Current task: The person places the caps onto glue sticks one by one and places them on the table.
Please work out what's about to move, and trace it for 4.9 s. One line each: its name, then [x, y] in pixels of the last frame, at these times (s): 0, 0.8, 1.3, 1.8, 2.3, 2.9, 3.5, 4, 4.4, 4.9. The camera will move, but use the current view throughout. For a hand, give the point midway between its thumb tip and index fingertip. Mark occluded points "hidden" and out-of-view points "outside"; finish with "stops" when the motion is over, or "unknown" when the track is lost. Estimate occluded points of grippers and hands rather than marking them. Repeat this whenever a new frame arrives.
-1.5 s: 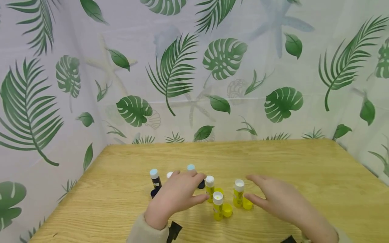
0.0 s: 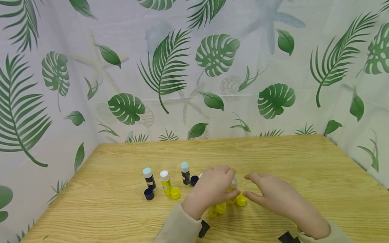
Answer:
yellow glue stick: [233, 190] [233, 191] [232, 197] [232, 194] [230, 172] [228, 159] [228, 163] [230, 164] [230, 168] [231, 169]
left hand: [239, 178] [239, 186] [238, 185] [237, 184] [236, 166] [231, 156] [234, 158] [237, 160] [238, 162] [238, 164]
right hand: [245, 181] [245, 182] [244, 183] [245, 183] [246, 183] [243, 185] [243, 192] [243, 196] [244, 198] [248, 201]

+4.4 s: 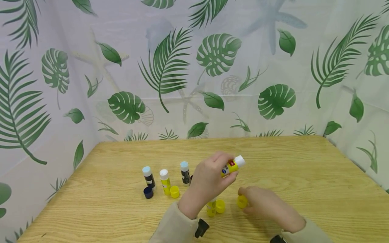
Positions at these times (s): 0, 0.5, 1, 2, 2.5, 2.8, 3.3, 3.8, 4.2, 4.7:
yellow glue stick: [230, 167] [232, 169] [230, 166] [228, 163] [231, 168] [230, 172] [230, 175] [230, 175] [231, 177] [228, 175]
yellow glue stick cap: [243, 201] [246, 206] [252, 199] [253, 165] [253, 167] [251, 170] [250, 172] [248, 174] [247, 176] [245, 174]
left hand: [238, 162] [238, 164] [237, 163] [236, 160] [239, 165] [237, 168] stops
right hand: [244, 198] [247, 201] [251, 194] [251, 162] [248, 164] [248, 168] [247, 171] [247, 172] [244, 174] [246, 171]

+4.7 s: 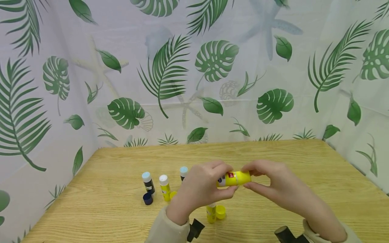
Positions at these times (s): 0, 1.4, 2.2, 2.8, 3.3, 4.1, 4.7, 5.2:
yellow glue stick: [227, 180] [224, 170] [226, 163] [223, 162] [227, 167] [261, 161] [262, 174] [261, 178]
yellow glue stick cap: [244, 178] [246, 166] [250, 158] [238, 152] [244, 157] [271, 152] [265, 163] [263, 167]
left hand: [237, 175] [230, 168] [232, 162] [230, 160] [234, 166] [229, 172] stops
right hand: [245, 175] [249, 164] [256, 157] [243, 153] [244, 156] [267, 151] [263, 161] [261, 166]

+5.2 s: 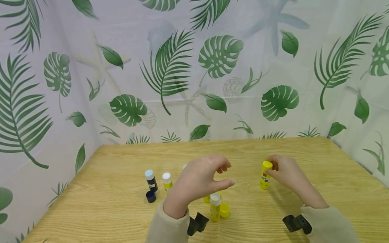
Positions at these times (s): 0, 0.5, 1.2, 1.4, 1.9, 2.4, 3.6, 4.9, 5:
yellow glue stick: [215, 207] [215, 207] [215, 207] [215, 207] [215, 207] [215, 207] [215, 214] [222, 194] [226, 192]
left hand: [234, 172] [234, 172] [231, 171] [231, 171] [229, 175] [229, 187] [226, 198] [225, 193] [228, 190]
right hand: [266, 164] [265, 161] [265, 162] [265, 161] [266, 157] [260, 159] [248, 170] [242, 176] [239, 179]

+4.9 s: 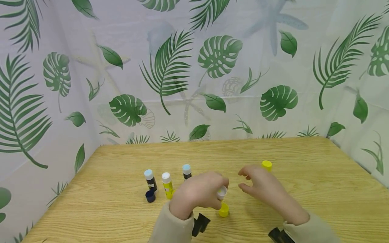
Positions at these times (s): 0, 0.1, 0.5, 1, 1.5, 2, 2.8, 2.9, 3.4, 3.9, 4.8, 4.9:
yellow glue stick: [221, 194] [225, 192] [228, 182] [228, 176] [225, 173] [227, 172] [227, 166] [226, 165] [227, 164] [227, 165] [225, 167] [225, 167]
yellow glue stick cap: [224, 211] [224, 211] [224, 211] [224, 211] [224, 211] [226, 215] [236, 202] [240, 195] [247, 171] [249, 164] stops
left hand: [224, 193] [227, 190] [233, 181] [232, 173] [232, 168] [231, 169] [232, 163] stops
right hand: [241, 176] [238, 179] [231, 190] [228, 200] [228, 205] [229, 208] [238, 195] [241, 189] [246, 169] [247, 163] [247, 166] [247, 166]

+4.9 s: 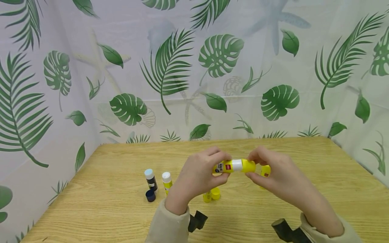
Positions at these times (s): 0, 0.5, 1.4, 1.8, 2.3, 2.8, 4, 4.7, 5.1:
yellow glue stick: [226, 167] [226, 169] [225, 169] [224, 168] [224, 165] [227, 166] [236, 166] [239, 172] [242, 174]
yellow glue stick cap: [249, 166] [245, 168] [244, 166] [243, 165] [243, 162] [243, 158] [244, 155] [242, 161] [246, 163]
left hand: [233, 164] [235, 166] [236, 165] [237, 163] [239, 161] [240, 161] [228, 168] [220, 176] [220, 178]
right hand: [248, 166] [247, 167] [248, 164] [248, 163] [249, 160] [246, 154] [243, 153] [242, 158] [244, 160]

